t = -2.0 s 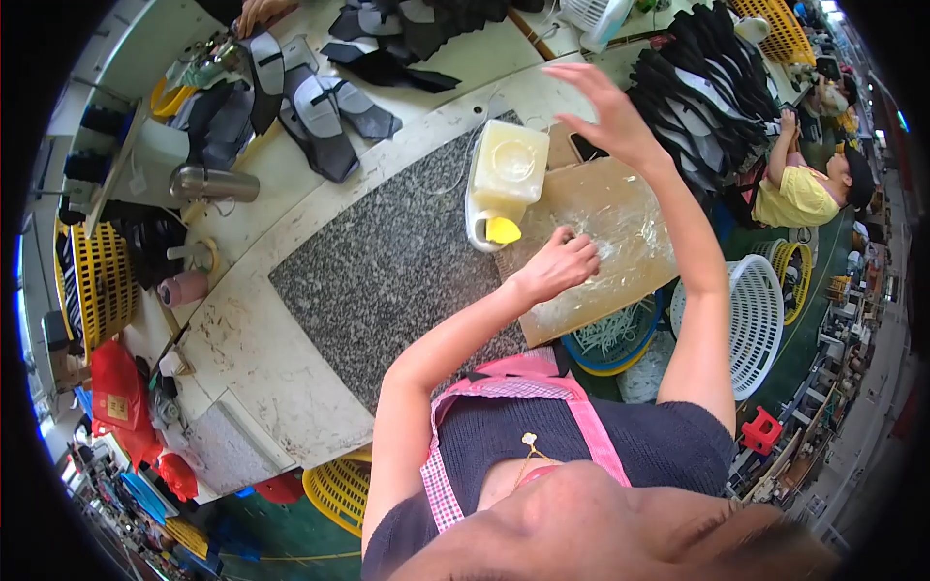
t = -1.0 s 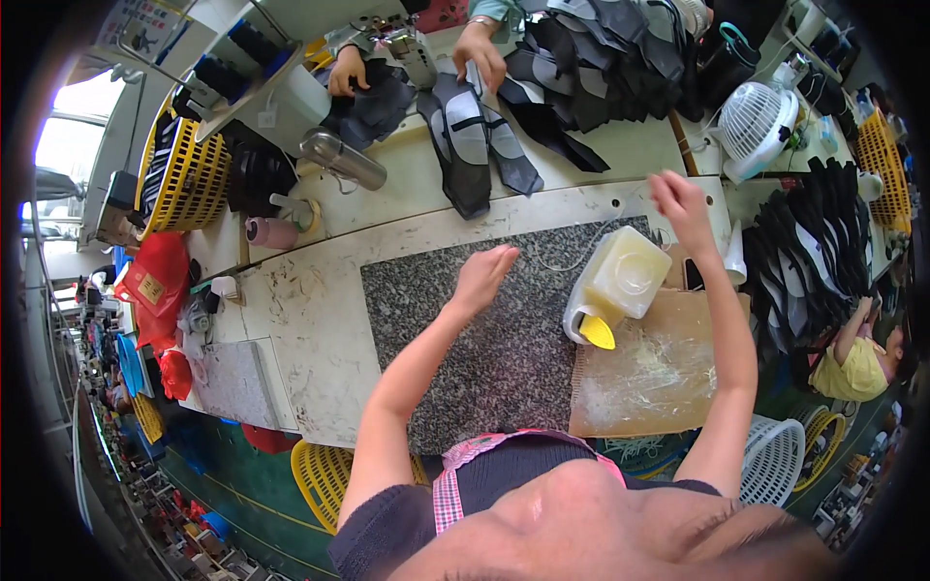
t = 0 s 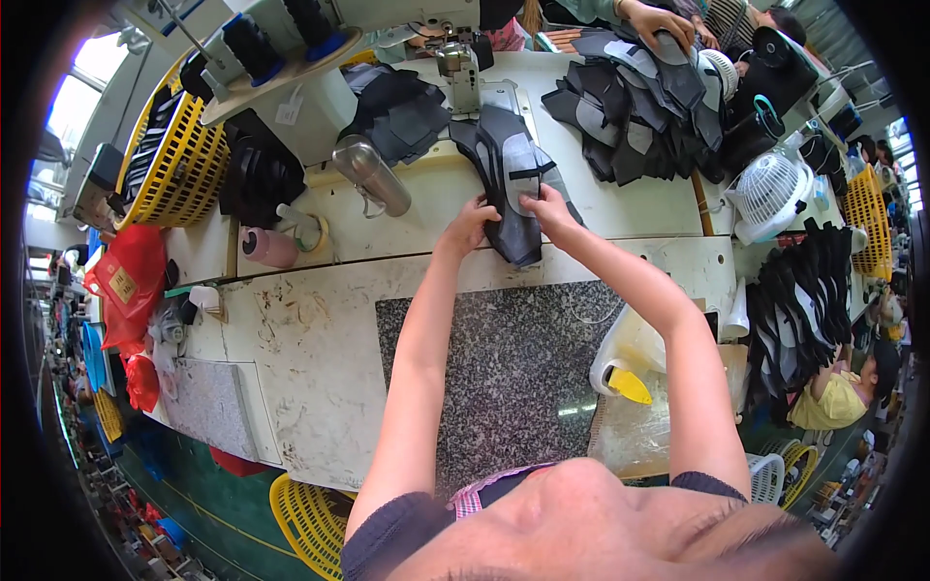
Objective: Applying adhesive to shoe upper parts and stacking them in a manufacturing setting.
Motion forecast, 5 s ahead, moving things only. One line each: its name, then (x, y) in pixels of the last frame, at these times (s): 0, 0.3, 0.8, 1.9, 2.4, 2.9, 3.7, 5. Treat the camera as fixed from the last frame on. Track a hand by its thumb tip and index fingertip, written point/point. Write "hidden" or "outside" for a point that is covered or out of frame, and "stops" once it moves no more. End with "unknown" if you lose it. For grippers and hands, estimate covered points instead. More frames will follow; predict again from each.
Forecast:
yellow glue spreader: (628, 385) (628, 385) (628, 385) (628, 385) (628, 385) (628, 385) (630, 383) (582, 383)
stack of grey and black shoe uppers: (509, 182) (496, 178) (494, 212) (557, 496) (541, 433) (560, 440) (546, 442) (546, 442)
grey and black shoe upper: (554, 186) (547, 189) (602, 196) hidden (516, 429) (572, 410) (558, 434) (546, 423)
left hand: (502, 212)/(502, 194) (513, 206)/(481, 193) (501, 255)/(490, 227) (530, 528)/(502, 473) (535, 434)/(530, 409) (550, 430)/(540, 398) (555, 422)/(533, 393) (536, 409)/(510, 384)
right hand: (521, 196)/(519, 186) (552, 148)/(554, 164) (602, 170)/(593, 178) (584, 485)/(557, 465) (548, 438)/(564, 389) (598, 467)/(600, 424) (622, 373)/(637, 367) (589, 371)/(590, 363)

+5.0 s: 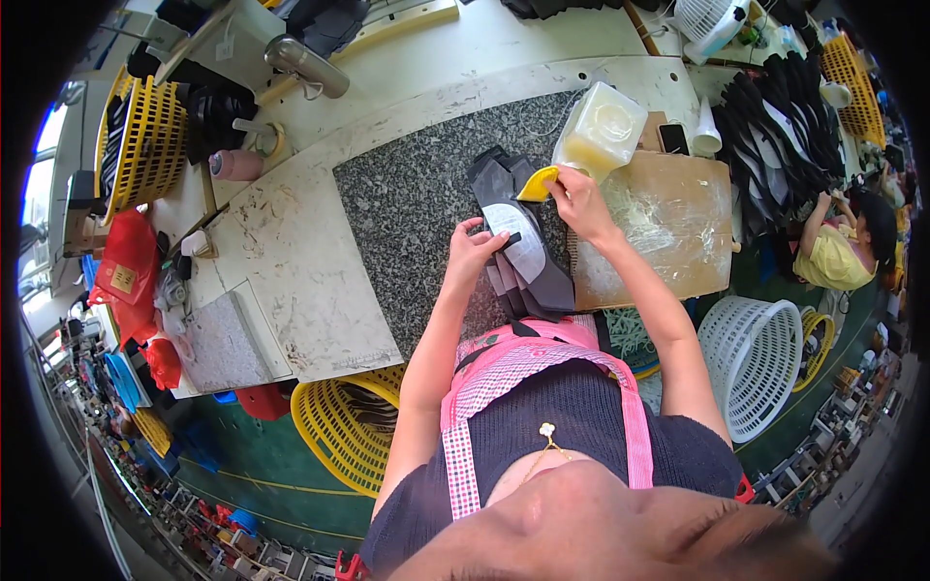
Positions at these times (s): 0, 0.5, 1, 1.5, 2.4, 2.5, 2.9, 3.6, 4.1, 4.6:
yellow glue spreader: (538, 184) (563, 187) (594, 178) (559, 216) (558, 236) (553, 224) (525, 184) (551, 194) (598, 177) (562, 201)
grey and black shoe upper: (516, 240) (516, 241) (525, 243) (523, 243) (524, 243) (524, 242) (518, 242) (453, 250) (314, 229) (333, 228)
left hand: (508, 233)/(482, 219) (504, 237)/(494, 220) (501, 227)/(494, 208) (494, 224)/(488, 205) (492, 218)/(493, 204) (491, 215)/(495, 205) (464, 196)/(492, 207) (425, 233)/(426, 226) (313, 242)/(306, 239) (527, 242)/(502, 219)
right hand: (551, 182)/(551, 176) (576, 193)/(575, 188) (605, 185)/(608, 178) (574, 217)/(576, 215) (573, 244)/(570, 242) (565, 234)/(563, 231) (537, 185)/(537, 180) (564, 193)/(567, 190) (611, 186)/(614, 184) (582, 199)/(581, 198)

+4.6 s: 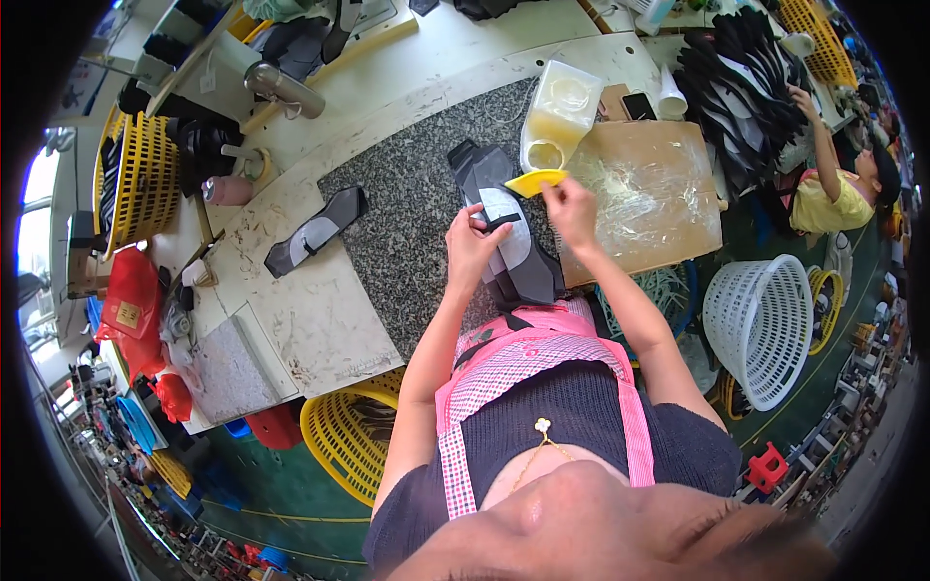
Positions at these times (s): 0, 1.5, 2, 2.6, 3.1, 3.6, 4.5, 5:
yellow glue spreader: (536, 182) (548, 181) (546, 153) (547, 216) (560, 263) (552, 258) (502, 218) (534, 181)
left hand: (509, 228)/(482, 210) (497, 235)/(477, 207) (380, 521)/(364, 520) outside outside (336, 305)/(342, 270) (460, 186)/(475, 196) (488, 209)/(484, 216)
right hand: (555, 177)/(555, 177) (561, 190)/(560, 191) (572, 164)/(575, 160) (557, 221)/(561, 219) (571, 259)/(566, 255) (572, 264)/(564, 259) (518, 207)/(522, 203) (550, 183)/(551, 180)

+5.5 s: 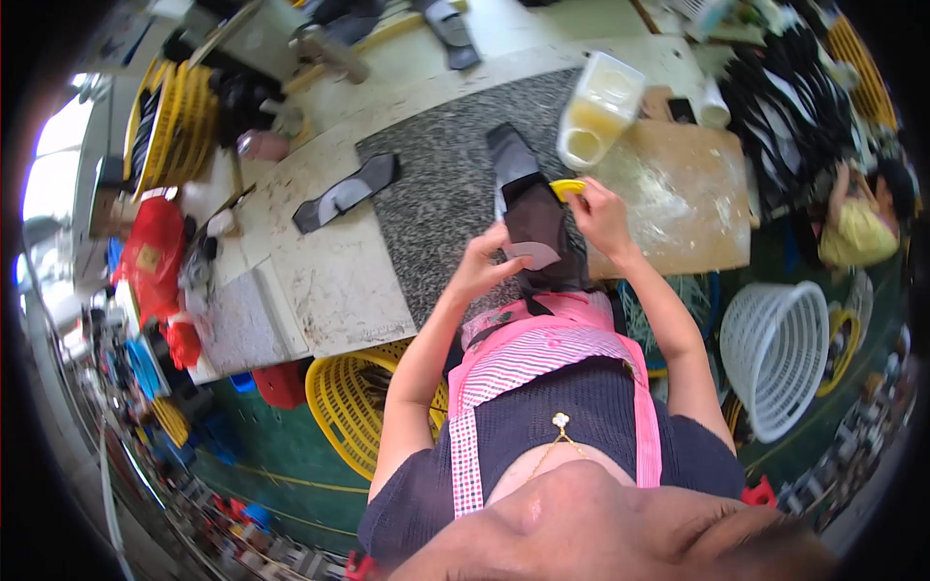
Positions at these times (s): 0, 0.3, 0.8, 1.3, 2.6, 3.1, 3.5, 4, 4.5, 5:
yellow glue spreader: (568, 189) (579, 187) (624, 165) (615, 161) (579, 183) (615, 173) (585, 208) (609, 240) (609, 277) (564, 208)
grey and black shoe upper: (533, 232) (401, 218) (355, 200) stops
left hand: (526, 261)/(519, 252) (390, 229)/(386, 218) (340, 216)/(337, 227) (487, 202)/(478, 193) (529, 220)/(514, 202) (525, 215)/(514, 198) (523, 214)/(513, 196) (523, 214)/(513, 197) (524, 213)/(516, 197) (502, 186)/(516, 200)
right hand: (573, 195)/(580, 195) (591, 188)/(595, 191) (634, 172)/(636, 177) (621, 163)/(619, 167) (589, 182)/(590, 178) (622, 187)/(622, 186) (601, 200)/(600, 199) (622, 248)/(617, 241) (620, 278)/(612, 272) (574, 216)/(571, 209)

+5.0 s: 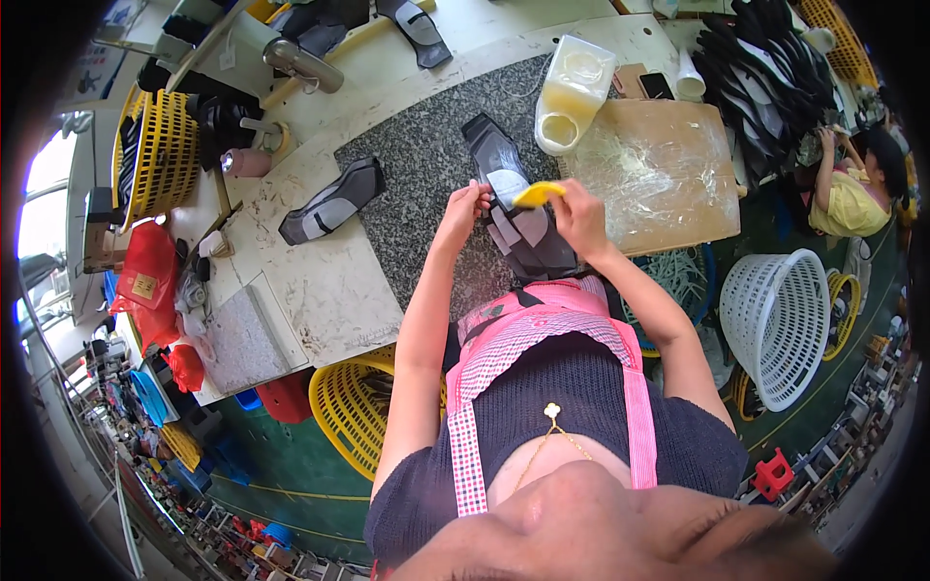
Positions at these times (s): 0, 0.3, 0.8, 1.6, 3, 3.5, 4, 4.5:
yellow glue spreader: (539, 193) (526, 145) (542, 180) (585, 153) (519, 135) (552, 177) (555, 187) (580, 251)
grey and black shoe upper: (514, 198) (521, 204) (510, 225) (335, 218) stops
left hand: (476, 180)/(492, 191) (500, 190)/(500, 194) (495, 229)/(489, 230) (329, 248)/(319, 248) (503, 211)/(492, 200) (503, 208)/(495, 195) (501, 201)/(499, 196) (497, 199)/(493, 190)
right hand: (550, 200)/(546, 193) (538, 148)/(542, 148) (552, 182)/(555, 179) (594, 157)/(597, 160) (535, 135)/(535, 133) (560, 167)/(562, 166) (569, 196)/(572, 192) (597, 249)/(585, 242)

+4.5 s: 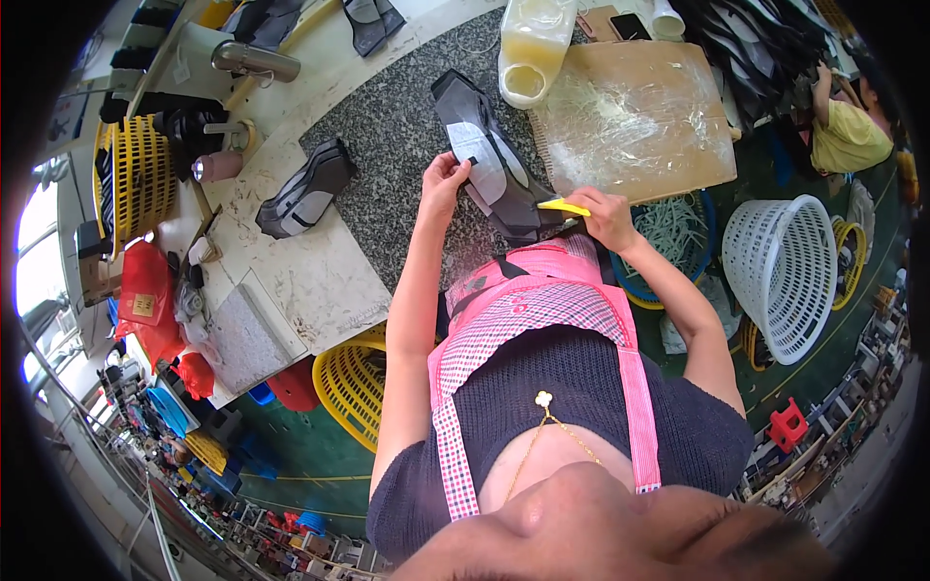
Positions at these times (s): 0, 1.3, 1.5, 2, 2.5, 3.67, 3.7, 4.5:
yellow glue spreader: (564, 208) (498, 174) (523, 151) (510, 140) (517, 139) (495, 93) (495, 94) (524, 166)
grey and black shoe upper: (477, 160) (482, 159) (478, 159) (470, 168) (356, 217) (311, 216) stops
left hand: (470, 162)/(467, 153) (425, 139)/(466, 151) (459, 147)/(469, 150) (460, 171)/(466, 163) (350, 236)/(349, 232) (479, 174)/(473, 164) (480, 174)/(474, 165) (472, 176)/(476, 169)
right hand: (582, 204)/(568, 198) (514, 163)/(505, 161) (542, 157)/(537, 154) (529, 142)/(526, 138) (532, 137)/(526, 131) (510, 106)/(517, 105) (510, 102)/(516, 101) (538, 158)/(544, 157)

